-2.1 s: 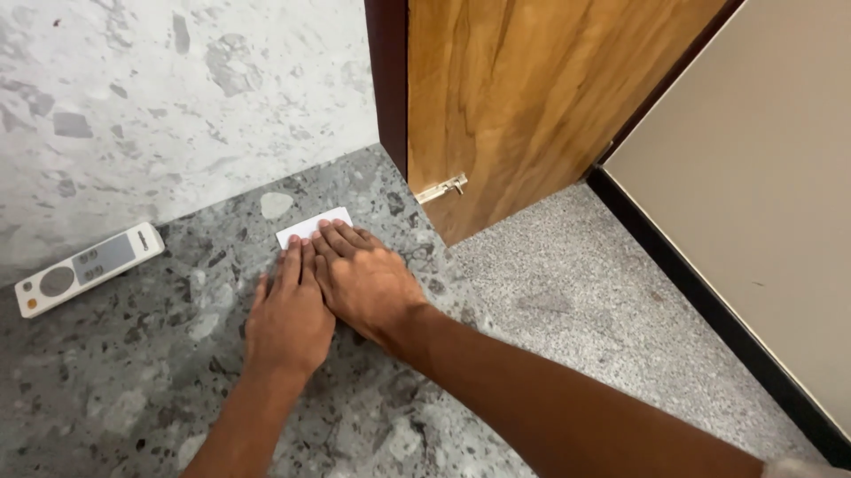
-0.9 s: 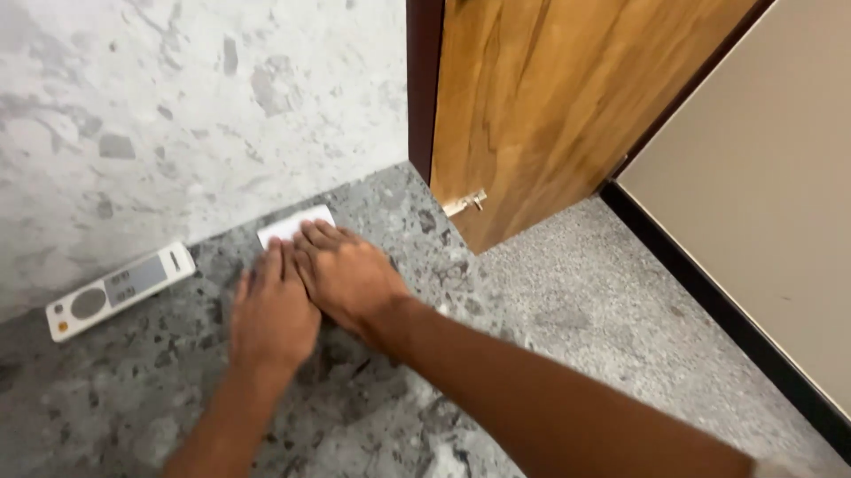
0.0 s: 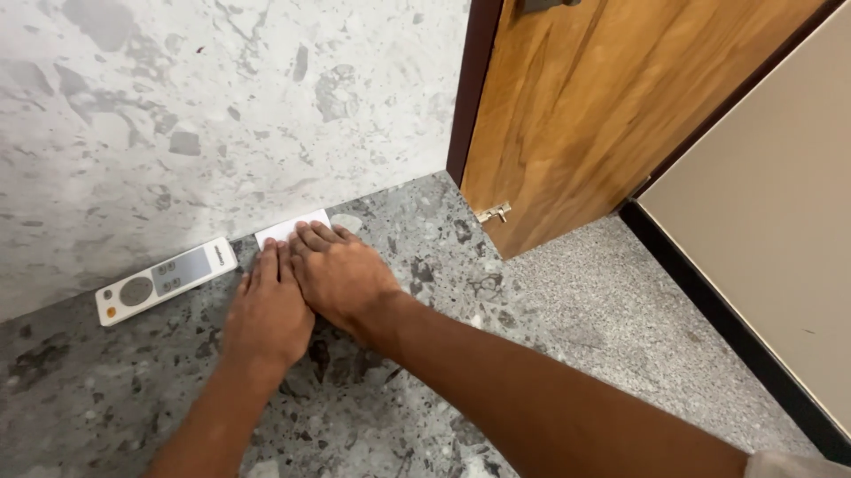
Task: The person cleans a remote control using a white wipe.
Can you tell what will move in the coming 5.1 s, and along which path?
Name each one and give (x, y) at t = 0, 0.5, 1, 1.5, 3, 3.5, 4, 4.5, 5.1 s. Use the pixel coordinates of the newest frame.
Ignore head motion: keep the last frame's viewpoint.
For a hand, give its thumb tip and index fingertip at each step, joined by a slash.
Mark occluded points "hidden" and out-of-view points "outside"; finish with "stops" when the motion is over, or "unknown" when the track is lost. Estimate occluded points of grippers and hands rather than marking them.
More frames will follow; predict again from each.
white folded wipe: (294, 230) (290, 243) (286, 235) (290, 243) (291, 238) (292, 246) (293, 260) (292, 261) (279, 277)
left hand: (302, 289)/(281, 241) (292, 306)/(277, 258) (293, 296)/(276, 252) (292, 303)/(278, 259) (295, 303)/(278, 253) (293, 306)/(282, 258) (286, 326)/(278, 269) (286, 323)/(278, 275) (274, 340)/(264, 291)
right hand: (308, 275)/(294, 238) (298, 286)/(291, 249) (301, 279)/(287, 244) (305, 290)/(291, 252) (297, 283)/(293, 245) (298, 293)/(293, 251) (293, 306)/(295, 264) (289, 305)/(294, 269) (280, 322)/(282, 283)

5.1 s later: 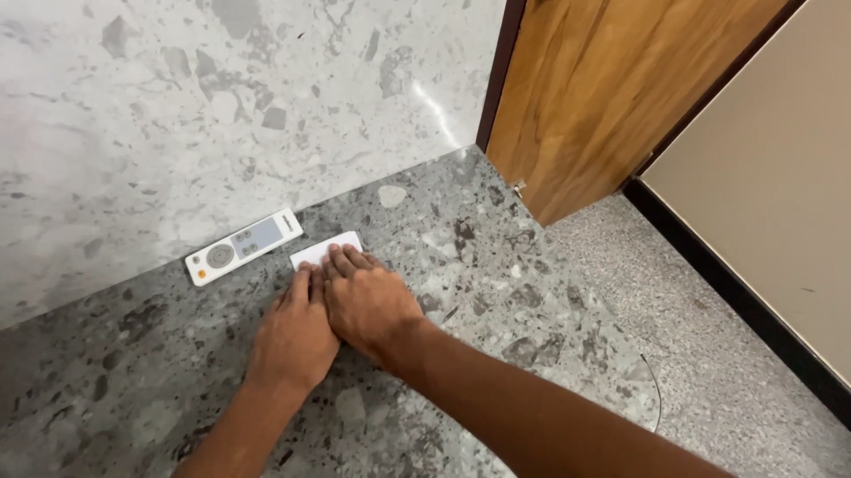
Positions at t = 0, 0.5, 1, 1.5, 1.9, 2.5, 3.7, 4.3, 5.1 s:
white folded wipe: (327, 252) (323, 251) (319, 253) (319, 262) (321, 267) (321, 264) (337, 271) (340, 271) (354, 282)
left hand: (324, 311)/(312, 268) (323, 311)/(310, 268) (321, 318)/(303, 269) (308, 324)/(302, 275) (319, 332)/(303, 277) (333, 338)/(308, 278) (346, 341)/(328, 279) (348, 333)/(331, 278) (361, 343)/(347, 294)
right hand: (332, 291)/(330, 258) (332, 295)/(327, 259) (323, 298)/(319, 261) (318, 303)/(317, 268) (319, 309)/(320, 273) (330, 311)/(327, 271) (349, 312)/(357, 288) (354, 314)/(349, 286) (374, 326)/(368, 300)

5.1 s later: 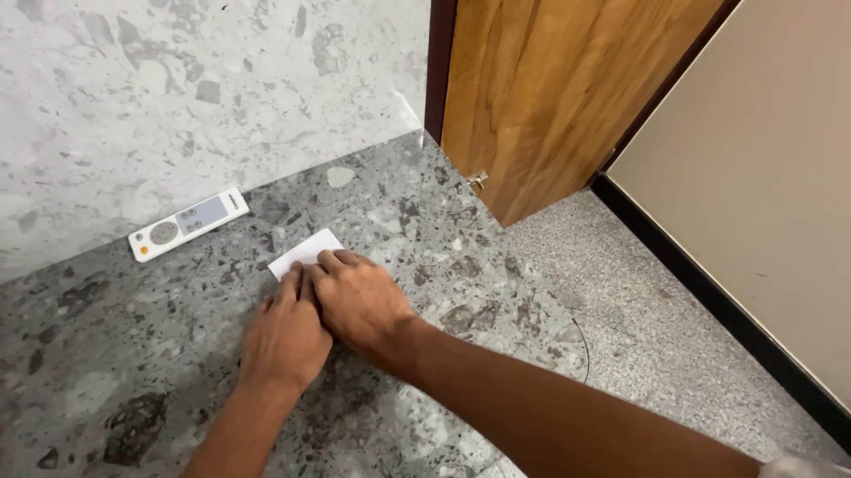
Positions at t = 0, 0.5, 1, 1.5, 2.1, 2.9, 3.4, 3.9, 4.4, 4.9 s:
white folded wipe: (306, 255) (315, 260) (316, 264) (318, 272) (317, 283) (316, 283) (312, 300) (314, 307) (314, 316) (311, 323)
left hand: (315, 315)/(302, 269) (328, 332)/(312, 276) (327, 329)/(308, 279) (336, 343)/(315, 291) (328, 345)/(310, 293) (322, 350)/(310, 291) (311, 378)/(308, 305) (313, 374)/(308, 313) (312, 383)/(306, 325) (308, 395)/(300, 331)
right hand: (324, 295)/(319, 271) (340, 313)/(331, 278) (331, 307)/(326, 283) (328, 318)/(319, 289) (330, 334)/(327, 305) (321, 334)/(325, 300) (321, 364)/(319, 314) (315, 351)/(324, 318) (315, 366)/(327, 347) (311, 378)/(327, 352)

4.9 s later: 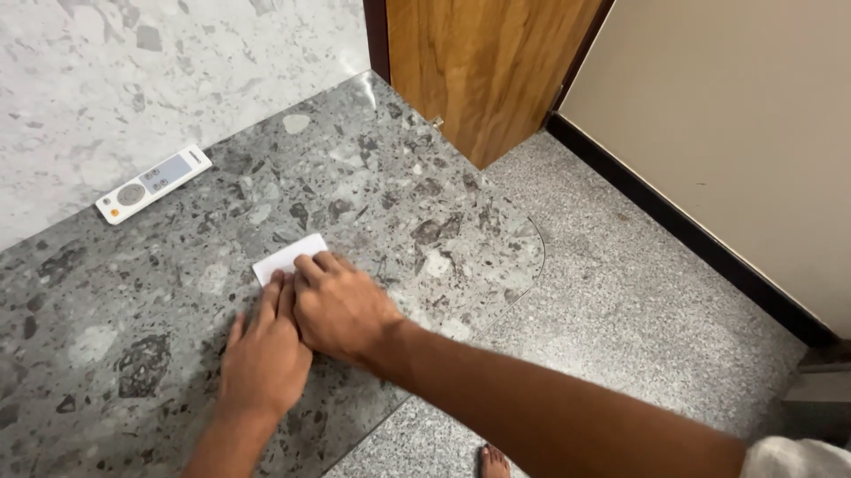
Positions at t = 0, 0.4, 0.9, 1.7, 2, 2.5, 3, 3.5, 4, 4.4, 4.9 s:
white folded wipe: (291, 260) (288, 260) (277, 262) (258, 249) (248, 242) (230, 225) (215, 209) (204, 212) (186, 234) (173, 227) (146, 236)
left hand: (300, 328)/(283, 273) (296, 322)/(281, 272) (291, 327)/(271, 273) (280, 312)/(252, 267) (276, 304)/(246, 260) (252, 289)/(230, 248) (228, 266)/(215, 224) (221, 268)/(207, 226) (201, 304)/(187, 249) (181, 291)/(171, 243) (162, 308)/(144, 252)
right hand: (298, 303)/(311, 283) (294, 304)/(296, 278) (284, 303)/(291, 287) (269, 292)/(270, 278) (251, 276)/(269, 274) (235, 263)/(244, 259) (204, 241)/(237, 252) (193, 246)/(218, 244) (180, 275)/(192, 261) (174, 270)/(178, 247) (149, 287)/(168, 269)

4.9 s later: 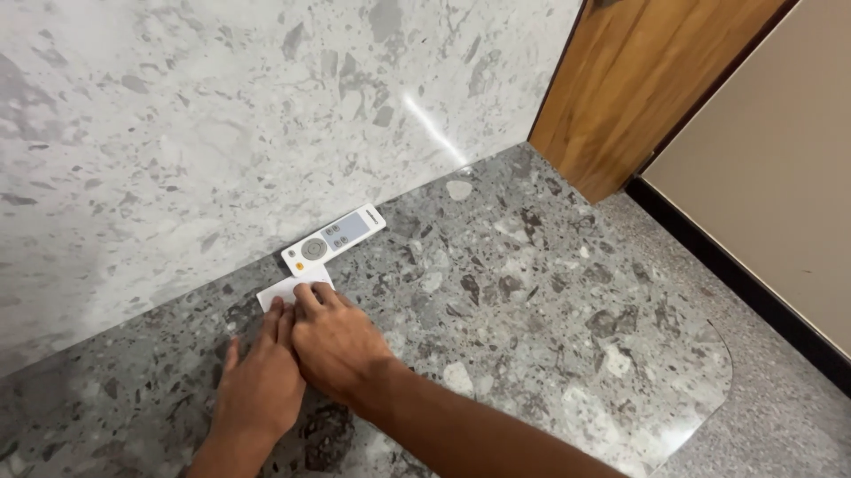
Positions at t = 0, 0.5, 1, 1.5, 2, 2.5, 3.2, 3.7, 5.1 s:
white folded wipe: (295, 289) (279, 301) (270, 285) (261, 288) (260, 281) (274, 297) (282, 309) (316, 301) (440, 306)
white remote control: (334, 239) (334, 239) (334, 239) (334, 239) (334, 239) (334, 239) (334, 239) (334, 239) (413, 265)
left hand: (298, 363)/(285, 302) (292, 376)/(274, 316) (284, 350)/(264, 296) (274, 353)/(255, 301) (282, 343)/(257, 294) (289, 354)/(267, 312) (285, 342)/(272, 322) (285, 317)/(269, 313) (398, 305)/(377, 283)
right hand: (303, 345)/(314, 325) (281, 355)/(291, 339) (279, 335)/(290, 319) (268, 335)/(281, 319) (268, 331)/(280, 318) (299, 335)/(283, 297) (315, 342)/(292, 305) (326, 347)/(301, 312) (464, 327)/(448, 293)

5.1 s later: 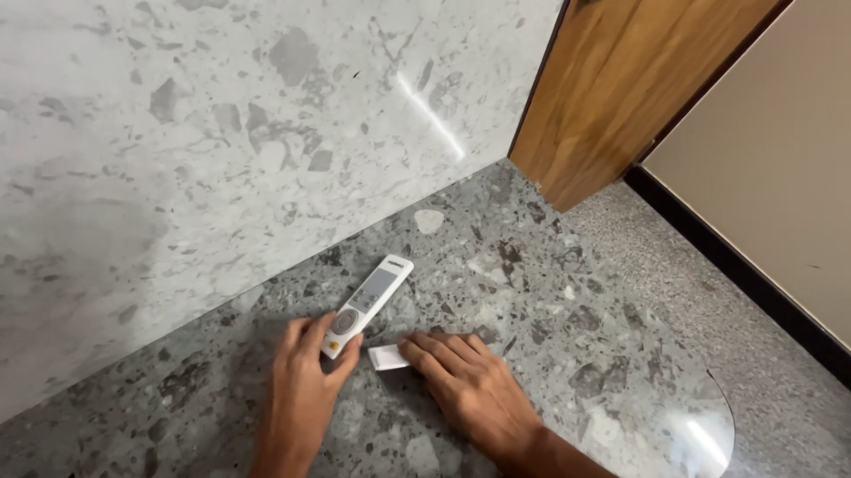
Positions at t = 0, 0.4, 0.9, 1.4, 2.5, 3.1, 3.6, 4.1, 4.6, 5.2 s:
white folded wipe: (396, 356) (415, 294) (365, 301) (369, 300) (380, 262) (356, 286) (344, 303) (346, 305) (334, 298) (354, 260)
white remote control: (367, 305) (389, 304) (382, 292) (378, 296) (361, 295) (360, 292) (350, 295) stops
left hand: (355, 343)/(333, 316) (368, 339)/(353, 311) (343, 342)/(333, 322) (344, 346)/(334, 327) (341, 335)/(327, 326) (339, 331)/(328, 321) (323, 325)/(318, 317) (322, 325)/(316, 320) (318, 333)/(316, 331) (322, 326)/(318, 319)
right hand: (424, 379)/(405, 342) (445, 329)/(422, 282) (371, 349)/(345, 307) (381, 346)/(356, 308) (398, 308)/(370, 266) (368, 324)/(340, 293) (375, 339)/(335, 301) (371, 345)/(334, 312) (355, 343)/(319, 303) (381, 298)/(346, 263)

